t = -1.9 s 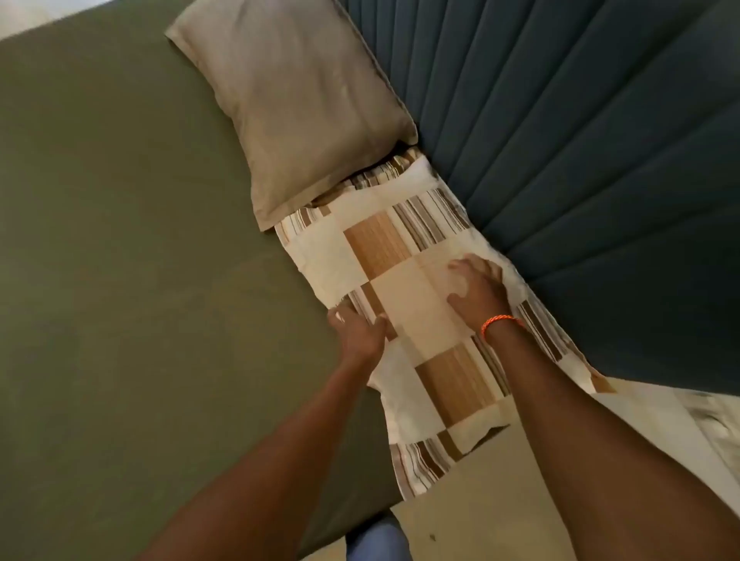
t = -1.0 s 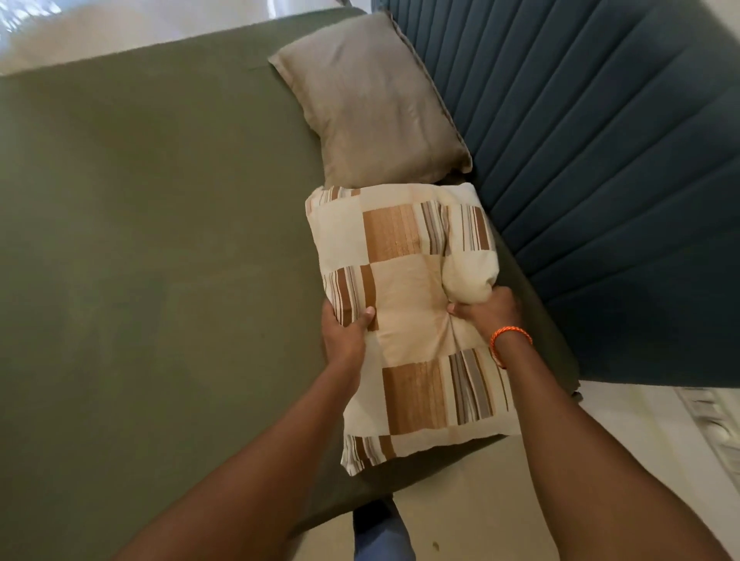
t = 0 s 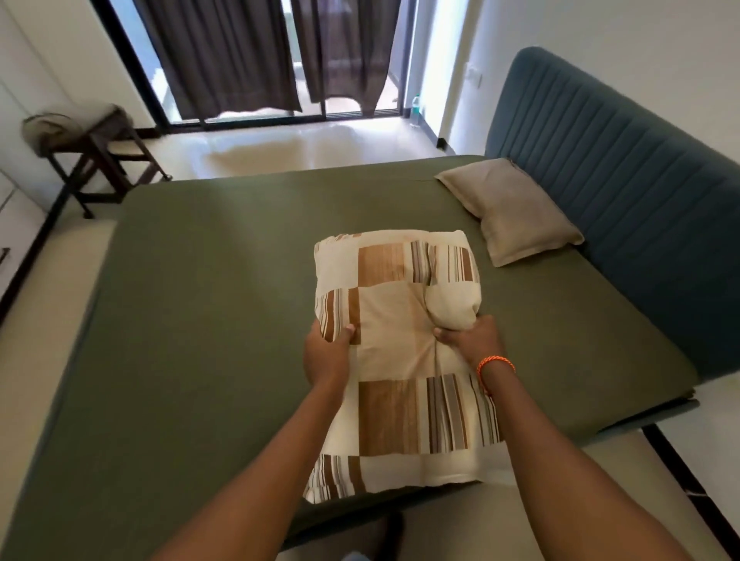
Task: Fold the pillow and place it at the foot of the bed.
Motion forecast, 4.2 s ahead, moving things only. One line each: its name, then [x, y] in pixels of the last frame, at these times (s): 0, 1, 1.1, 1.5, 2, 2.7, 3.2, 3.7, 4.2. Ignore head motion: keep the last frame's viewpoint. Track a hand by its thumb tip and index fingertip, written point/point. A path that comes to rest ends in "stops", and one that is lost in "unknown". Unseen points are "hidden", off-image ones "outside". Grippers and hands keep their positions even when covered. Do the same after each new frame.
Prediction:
cream and brown patterned pillow: [395, 345] [221, 329] [219, 319] [221, 304] [207, 301] stops
left hand: [349, 323]/[334, 317] [104, 314]/[76, 293] [103, 303]/[78, 284] [121, 274]/[113, 266] [210, 284]/[210, 276] [489, 294]/[479, 280] [567, 256]/[568, 255] [568, 235]/[570, 236] [543, 223]/[533, 223]
right hand: [433, 333]/[451, 329] [162, 295]/[189, 300] [162, 285]/[188, 289] [173, 277]/[196, 257] [214, 286]/[223, 271] [511, 306]/[504, 306] [593, 271]/[585, 270] [602, 249]/[595, 249] [576, 229]/[575, 224]

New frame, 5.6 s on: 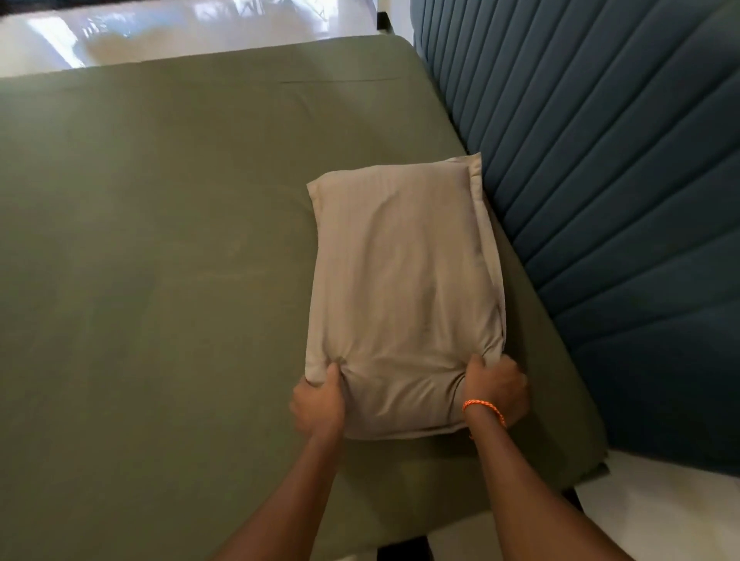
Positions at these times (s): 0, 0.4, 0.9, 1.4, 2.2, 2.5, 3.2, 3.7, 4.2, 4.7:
plain beige pillow: [407, 289] [403, 296] [398, 299] [344, 333] outside outside outside outside outside outside
left hand: [334, 364]/[324, 381] [342, 317]/[319, 313] [354, 264]/[333, 275] [254, 291]/[241, 301] outside outside outside outside outside outside
right hand: [481, 358]/[488, 371] [459, 320]/[485, 306] [438, 267]/[478, 262] [378, 285]/[402, 287] outside outside outside outside outside outside

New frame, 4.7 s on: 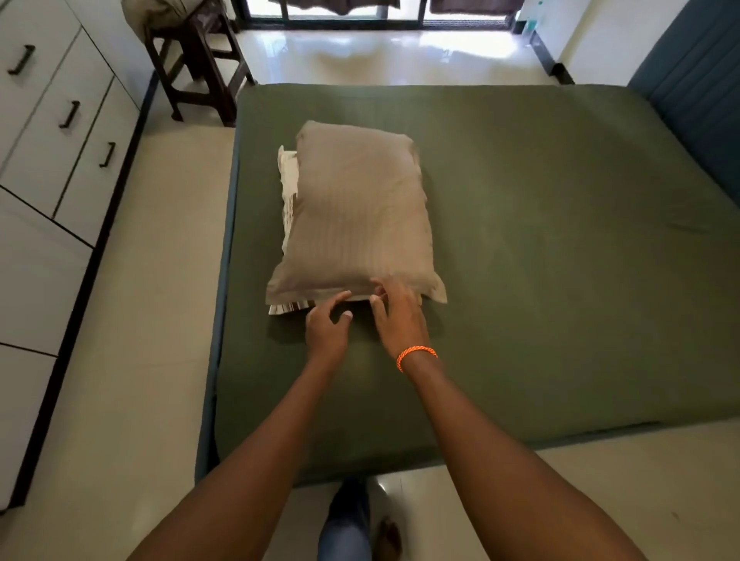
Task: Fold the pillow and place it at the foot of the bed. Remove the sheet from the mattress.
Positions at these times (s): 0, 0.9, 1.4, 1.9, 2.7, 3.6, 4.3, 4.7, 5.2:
olive green bed sheet: [486, 231] [486, 231] [486, 231] [341, 371] [368, 345] [366, 359] [418, 348] [466, 346] [492, 250]
left hand: [350, 315]/[352, 295] [230, 450]/[233, 435] [218, 425]/[219, 432] [217, 422]/[215, 442] [296, 362]/[295, 380] [237, 394]/[242, 401] [331, 403]/[324, 386] [366, 412]/[371, 409] [521, 455]/[528, 453]
right hand: [377, 298]/[374, 283] [238, 461]/[236, 449] [234, 448]/[239, 438] [232, 458]/[236, 459] [345, 373]/[349, 374] [281, 418]/[273, 412] [335, 376]/[345, 378] [418, 399]/[423, 398] [538, 450]/[526, 453]

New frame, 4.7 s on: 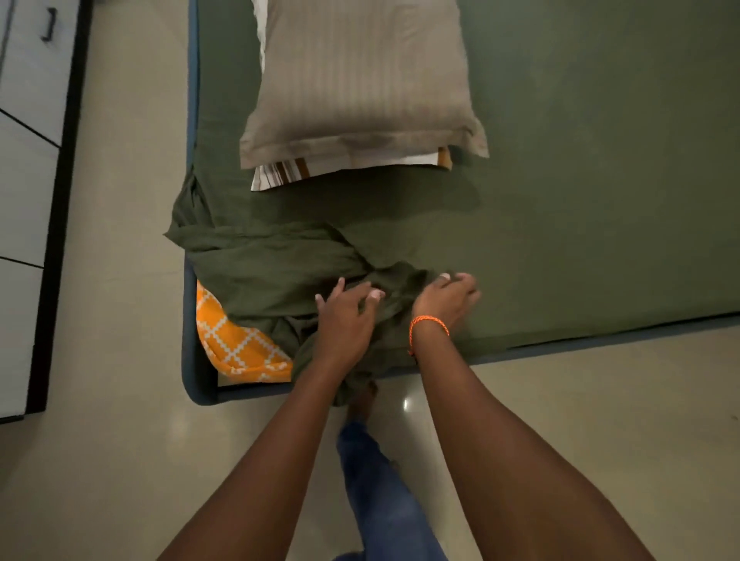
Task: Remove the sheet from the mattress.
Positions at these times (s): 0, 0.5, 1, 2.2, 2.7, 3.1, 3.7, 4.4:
olive green bed sheet: [520, 197] [533, 135] [533, 135] [533, 135] outside outside outside outside
left hand: [377, 292]/[384, 292] [628, 320]/[637, 320] outside outside outside outside outside outside
right hand: [448, 278]/[454, 279] [646, 318]/[625, 324] outside outside outside outside outside outside

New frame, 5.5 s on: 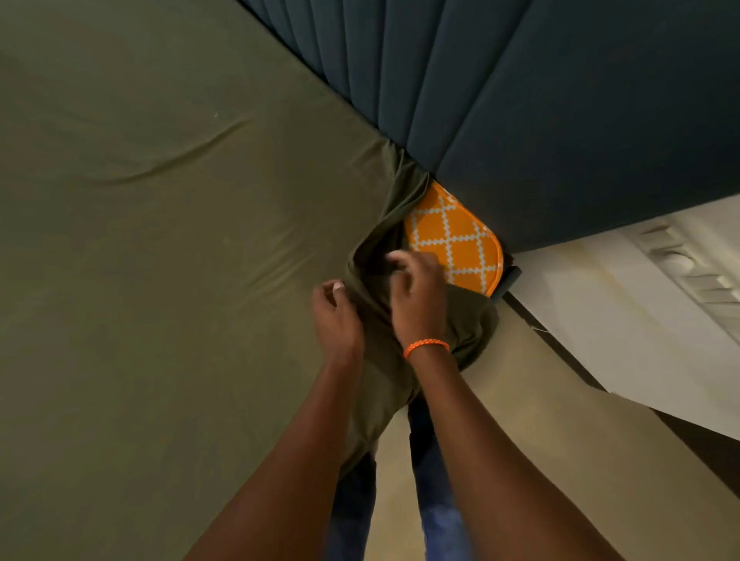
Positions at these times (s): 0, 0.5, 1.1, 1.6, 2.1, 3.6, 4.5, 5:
olive green bed sheet: [173, 266] [193, 283] [149, 297] [148, 308] [113, 346] outside outside outside
left hand: [335, 280]/[342, 280] [379, 291]/[384, 307] [303, 280]/[338, 279] [341, 278]/[302, 273] [312, 294]/[315, 284] [212, 295]/[237, 291] outside outside
right hand: [397, 272]/[388, 255] [465, 315]/[471, 315] [277, 185]/[274, 202] [416, 232]/[415, 228] [240, 281]/[233, 277] [218, 403]/[209, 394] outside outside

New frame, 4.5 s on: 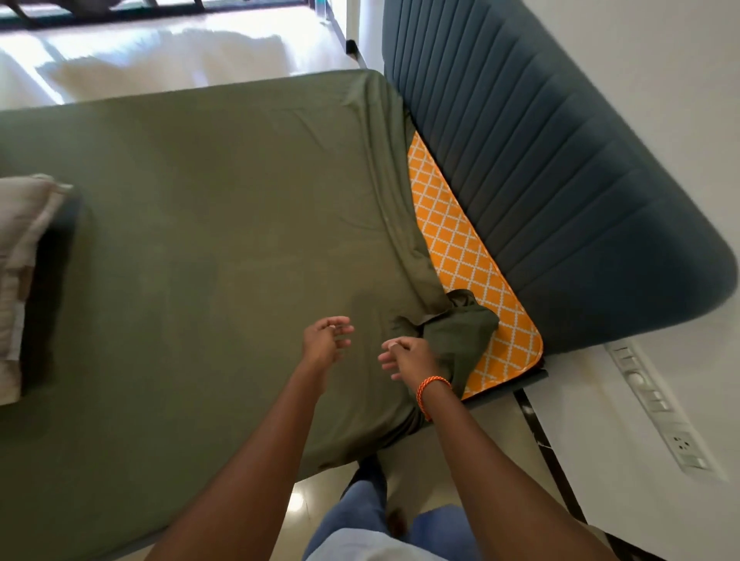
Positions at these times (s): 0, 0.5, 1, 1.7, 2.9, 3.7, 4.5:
left hand: [333, 335]/[348, 325] [203, 464]/[221, 453] outside outside outside outside outside
right hand: [392, 347]/[383, 353] [287, 440]/[270, 447] outside outside outside outside outside

